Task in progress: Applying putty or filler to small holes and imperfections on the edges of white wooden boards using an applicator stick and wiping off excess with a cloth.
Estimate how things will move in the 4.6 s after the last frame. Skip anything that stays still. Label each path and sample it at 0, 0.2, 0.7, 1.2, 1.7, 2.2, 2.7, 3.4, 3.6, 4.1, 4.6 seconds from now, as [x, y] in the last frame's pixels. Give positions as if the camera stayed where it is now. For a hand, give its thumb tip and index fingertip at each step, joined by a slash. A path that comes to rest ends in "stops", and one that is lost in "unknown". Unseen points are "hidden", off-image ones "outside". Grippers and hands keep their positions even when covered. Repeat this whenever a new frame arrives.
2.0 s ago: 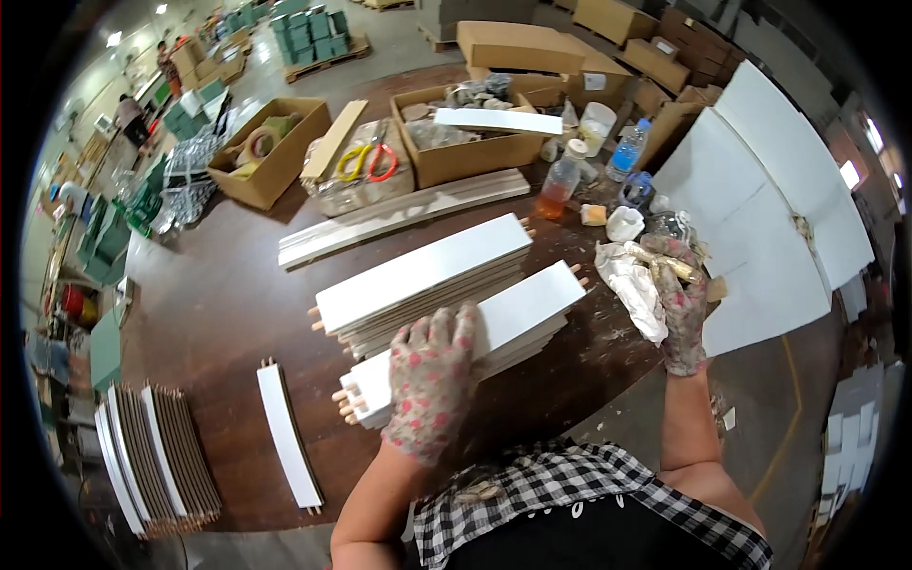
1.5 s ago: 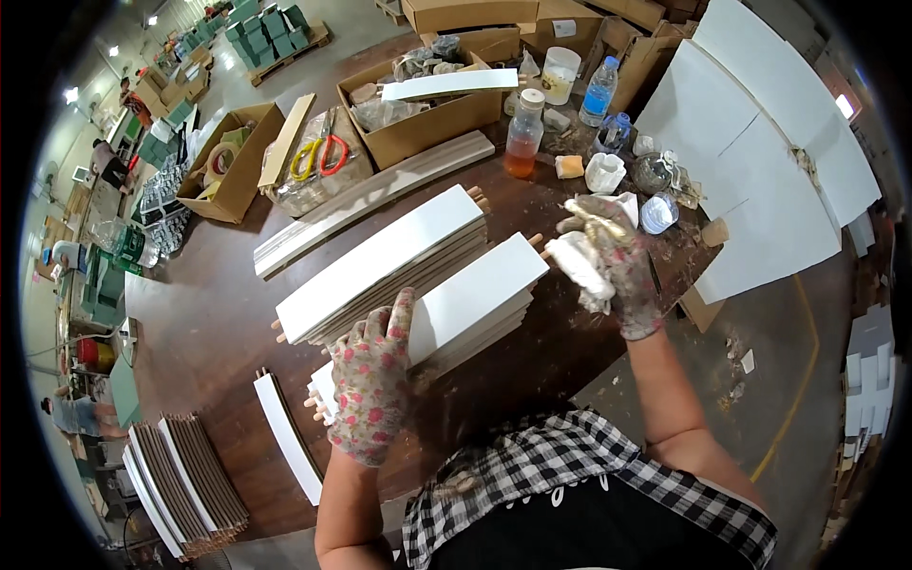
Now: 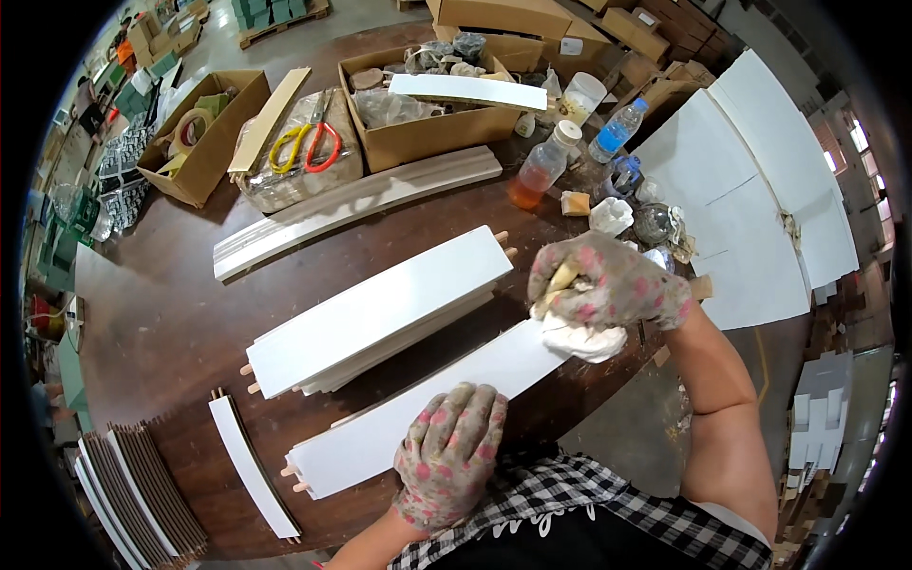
crumpled white wiping cloth: [584, 339] [571, 347] [595, 319] [573, 338] [588, 344] [599, 349] [625, 360] [508, 352] [523, 343] [387, 542] [370, 533]
wooden applicator stick: [557, 284] [541, 292] [580, 264] [599, 280] [623, 306] [639, 325] [662, 326] [530, 305] [542, 290] [375, 509] [370, 514]
white board with dowels: [435, 406] [429, 405] [423, 407] [410, 412] [425, 390] [442, 377] [264, 484] [391, 425] [391, 425] [408, 396] [412, 399]
left hand: [482, 430]/[501, 402] [483, 429]/[500, 401] [489, 428]/[507, 400] [428, 467]/[391, 443] [369, 468]/[253, 414] [417, 441]/[359, 374] [351, 503]/[245, 398] [485, 443]/[518, 436] [370, 509]/[296, 499] [357, 472]/[271, 428] [366, 477]/[271, 412]
right hand: [552, 311]/[539, 299] [546, 311]/[533, 299] [567, 283]/[567, 272] [584, 292]/[574, 256] [393, 393]/[376, 386] [626, 320]/[635, 295] [651, 331]/[660, 307] [527, 311]/[517, 282] [535, 303]/[526, 273] [367, 522]/[355, 503] [364, 515]/[338, 501]

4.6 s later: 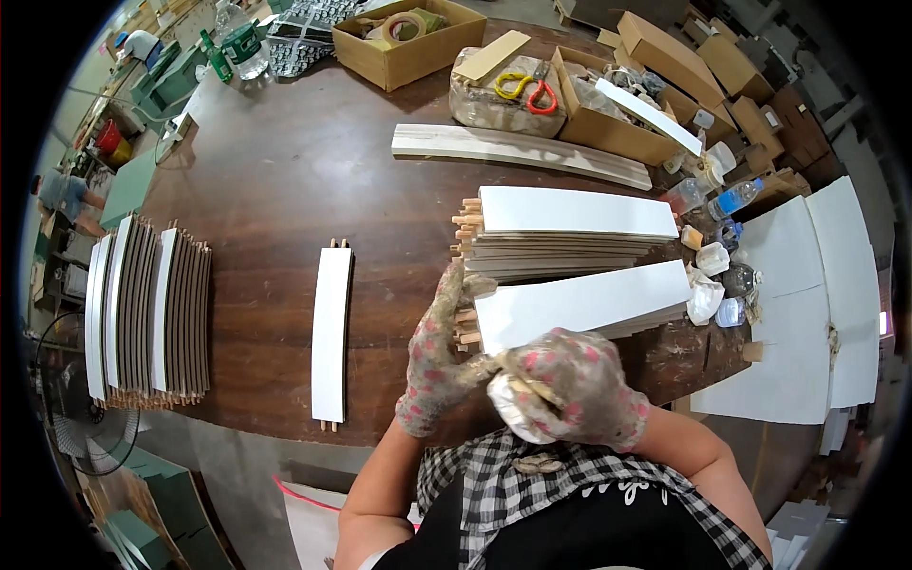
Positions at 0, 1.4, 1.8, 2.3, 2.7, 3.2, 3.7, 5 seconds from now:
crumpled white wiping cloth: [516, 408] [554, 394] [587, 378] [678, 336] [595, 404] [588, 328] [529, 316] [657, 290]
wooden applicator stick: [530, 383] [587, 358] [614, 350] [708, 313] [606, 364] [563, 253] [495, 248] [630, 243]
white board with dowels: [584, 301] [585, 304] [587, 303] [582, 305] [588, 301] [512, 324] [602, 319] [572, 311]
left hand: [519, 356]/[450, 260] [522, 359]/[460, 263] [508, 361]/[440, 268] [493, 358]/[424, 271] [496, 355]/[428, 264] [572, 383]/[594, 357] [592, 387]/[609, 352] [590, 373]/[601, 354]
right hand: [513, 389]/[507, 358] [555, 366]/[564, 342] [592, 348]/[599, 332] [699, 310]/[702, 302] [598, 374]/[593, 344] [550, 272]/[546, 264] [480, 275]/[485, 257] [621, 255]/[621, 255]

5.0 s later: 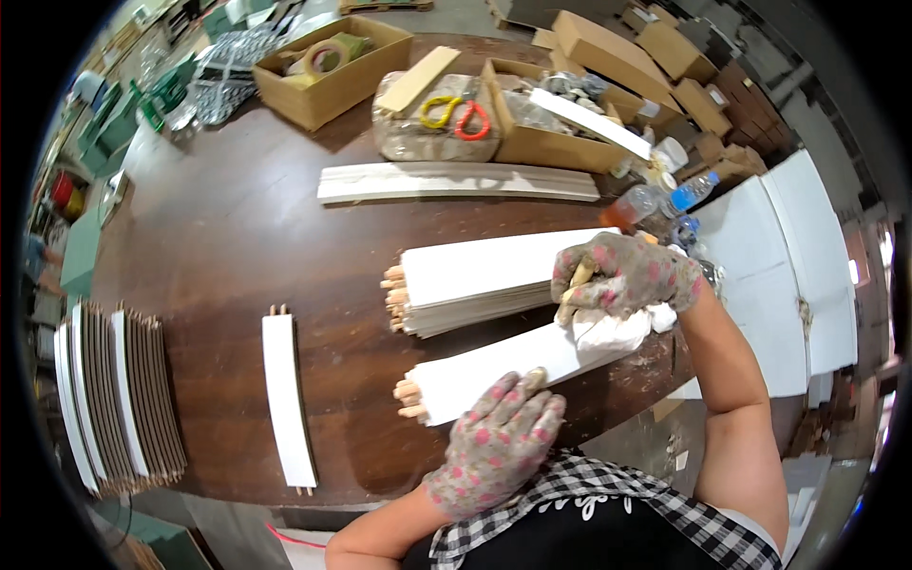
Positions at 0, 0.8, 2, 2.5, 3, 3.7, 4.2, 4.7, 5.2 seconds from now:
crumpled white wiping cloth: [610, 333] [644, 290] [667, 350] [533, 454] [477, 466] [491, 463] [467, 470] [536, 432] [556, 426]
wooden applicator stick: [576, 286] hidden [698, 316] [547, 414] [490, 434] [512, 430] [489, 441] [567, 399] [587, 394]
white board with dowels: [520, 362] [559, 343] [278, 387] [282, 405] stops
left hand: [546, 423]/[556, 404] [523, 414]/[532, 398] [300, 398]/[245, 381] [461, 417]/[420, 347] [465, 409]/[436, 359] [467, 408]/[442, 365] [464, 406]/[444, 367] [463, 415]/[437, 371] [460, 419]/[432, 376]
right hand: [566, 303]/[567, 298] [644, 272]/[651, 253] [693, 333]/[694, 294] [524, 431]/[520, 401] [466, 454]/[462, 424] [481, 440]/[484, 417] [469, 439]/[467, 423] [536, 402]/[544, 387] [556, 397]/[567, 377]

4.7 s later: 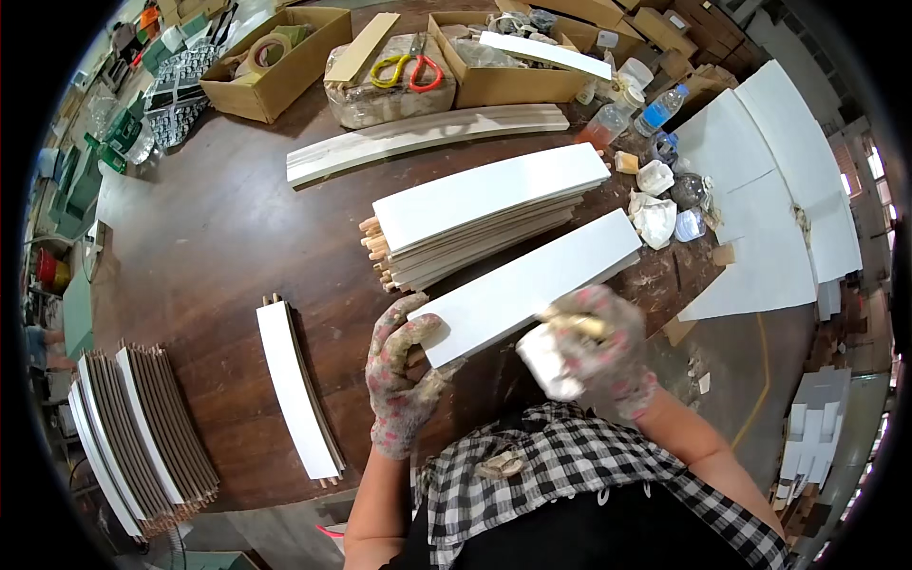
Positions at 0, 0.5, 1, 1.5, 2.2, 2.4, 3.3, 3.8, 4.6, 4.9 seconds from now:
crumpled white wiping cloth: [549, 363] [568, 354] [516, 385] [522, 400] [558, 361] [592, 327] [530, 386] [551, 277] [469, 316] [663, 216]
wooden applicator stick: [574, 323] [595, 316] [535, 351] [543, 353] [591, 324] [624, 293] [546, 369] [582, 240] [465, 267] [565, 247]
white board with dowels: [527, 284] [531, 287] [534, 286] [532, 287] [534, 288] [529, 286] [536, 284] [511, 295] [561, 268] [531, 281]
left hand: [471, 360]/[435, 317] [469, 364]/[432, 324] [468, 365]/[431, 324] [469, 360]/[437, 327] [471, 365]/[435, 329] [463, 369]/[425, 330] [462, 365]/[423, 329] [473, 356]/[382, 282] [469, 352]/[365, 279] [465, 370]/[349, 288]
right hand: [542, 331]/[548, 314] [563, 324]/[571, 301] [502, 356]/[520, 331] [517, 361]/[526, 337] [567, 320]/[575, 303] [600, 293]/[607, 278] [512, 364]/[526, 339] [550, 271]/[564, 235] [483, 306]/[474, 278] [661, 210]/[671, 179]

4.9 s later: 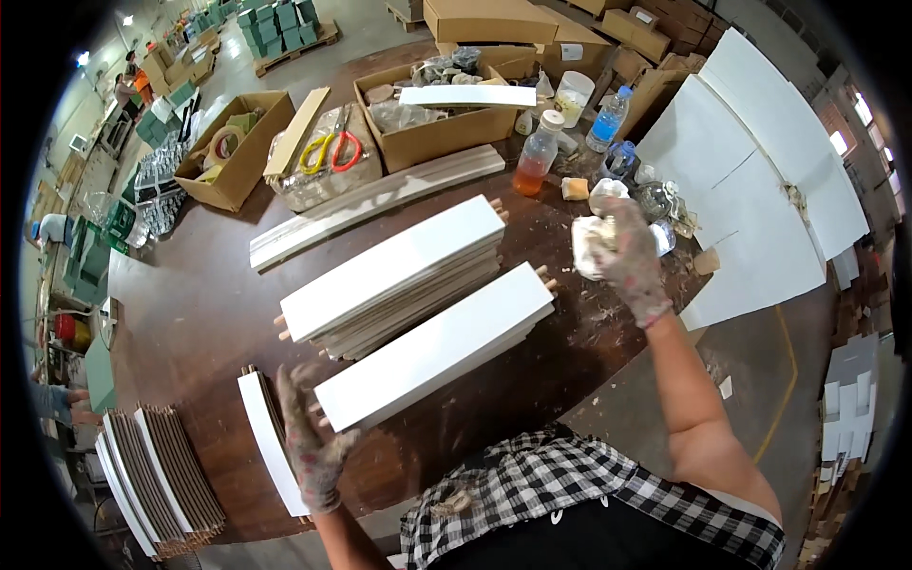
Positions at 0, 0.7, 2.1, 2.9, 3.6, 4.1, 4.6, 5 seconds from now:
crumpled white wiping cloth: [590, 248] [601, 267] [565, 352] [562, 297] [614, 332] [631, 328] [546, 309] [532, 297]
wooden applicator stick: [454, 313] [627, 249] [584, 325] [548, 254] [618, 273] [645, 277] [573, 267] [551, 255]
white board with dowels: [436, 346] [443, 338] [461, 342] [460, 346] [433, 359] [282, 380] [401, 331] [432, 355]
left hand: [373, 431]/[281, 368] [416, 383]/[417, 344] [455, 385]/[446, 327] [463, 393]/[445, 338] [495, 354]/[476, 290] [187, 407]/[186, 331] [319, 369]/[334, 320] [426, 399]/[463, 394]
right hand: [589, 241]/[590, 205] [608, 257]/[612, 229] [570, 328]/[571, 312] [542, 258]/[544, 258] [627, 280]/[612, 258] [649, 279]/[638, 256] [555, 270]/[553, 244] [538, 259]/[530, 235]

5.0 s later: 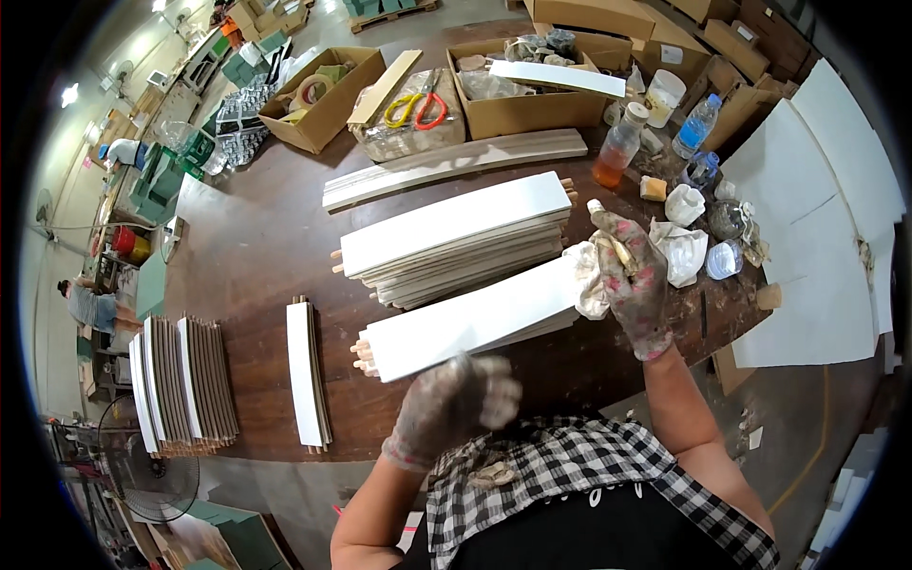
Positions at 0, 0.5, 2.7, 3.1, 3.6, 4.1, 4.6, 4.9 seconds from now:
crumpled white wiping cloth: [589, 279] [536, 294] [629, 330] stops
wooden applicator stick: [616, 242] hidden [705, 268] [701, 261] [727, 259] [599, 222] [608, 219] [613, 218]
white board with dowels: [477, 316] [485, 315] [551, 285] [529, 299] [524, 300] [524, 306] stops
left hand: [461, 357]/[499, 363] [464, 361]/[443, 309] [557, 376]/[570, 342] [507, 350]/[515, 306] [506, 348]/[510, 296] [514, 356]/[517, 306] stops
right hand: [602, 243]/[597, 218] [524, 285]/[533, 256] [689, 259]/[691, 260] [684, 252]/[688, 255] [708, 247]/[709, 246] [580, 232]/[596, 227] stops

